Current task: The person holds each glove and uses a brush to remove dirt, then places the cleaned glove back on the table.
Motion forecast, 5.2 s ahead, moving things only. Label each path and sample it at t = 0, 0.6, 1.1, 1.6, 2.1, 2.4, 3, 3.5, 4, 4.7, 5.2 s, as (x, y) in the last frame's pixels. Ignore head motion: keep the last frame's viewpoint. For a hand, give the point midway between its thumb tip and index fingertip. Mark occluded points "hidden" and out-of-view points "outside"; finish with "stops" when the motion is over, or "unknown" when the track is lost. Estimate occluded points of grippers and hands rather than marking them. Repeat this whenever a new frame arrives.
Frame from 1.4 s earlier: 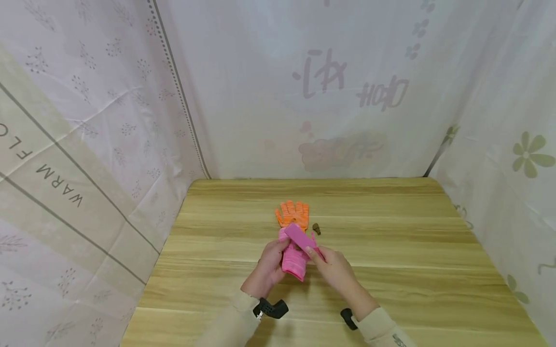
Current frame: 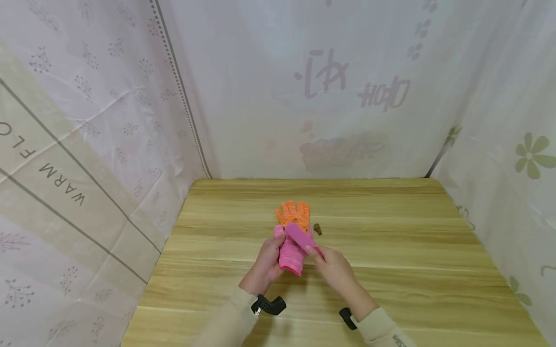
left hand: (299, 232) (297, 232) (303, 234) (302, 233) (294, 230) (295, 231) (302, 235) (295, 229) (293, 228) (290, 227) (288, 229)

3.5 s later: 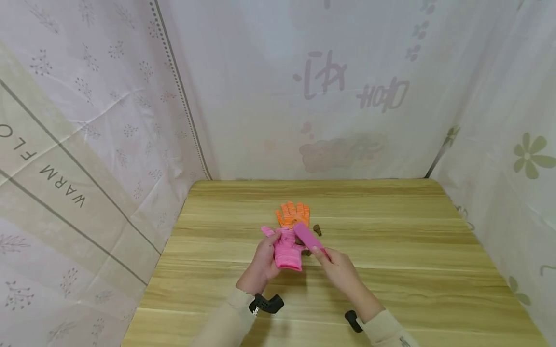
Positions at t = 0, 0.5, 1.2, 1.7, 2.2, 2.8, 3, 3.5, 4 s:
pink knit glove: (288, 249) (286, 247) (286, 247) (285, 247) (286, 246) (282, 246) (276, 245) (266, 235) (268, 229)
pink cleaning brush: (311, 240) (314, 239) (309, 242) (315, 242) (320, 240) (322, 239) (328, 240) (346, 242) (347, 242)
brown dirt clump: hidden (299, 238) (299, 237) (300, 236) (303, 235) (364, 250) (387, 255) (421, 260) (421, 260)
left hand: (295, 230) (293, 228) (290, 228) (288, 229) (289, 227) (288, 228) (283, 227) (273, 226) (276, 221)
right hand: (325, 256) (328, 253) (323, 256) (330, 258) (335, 255) (338, 255) (344, 255) (362, 254) (366, 255)

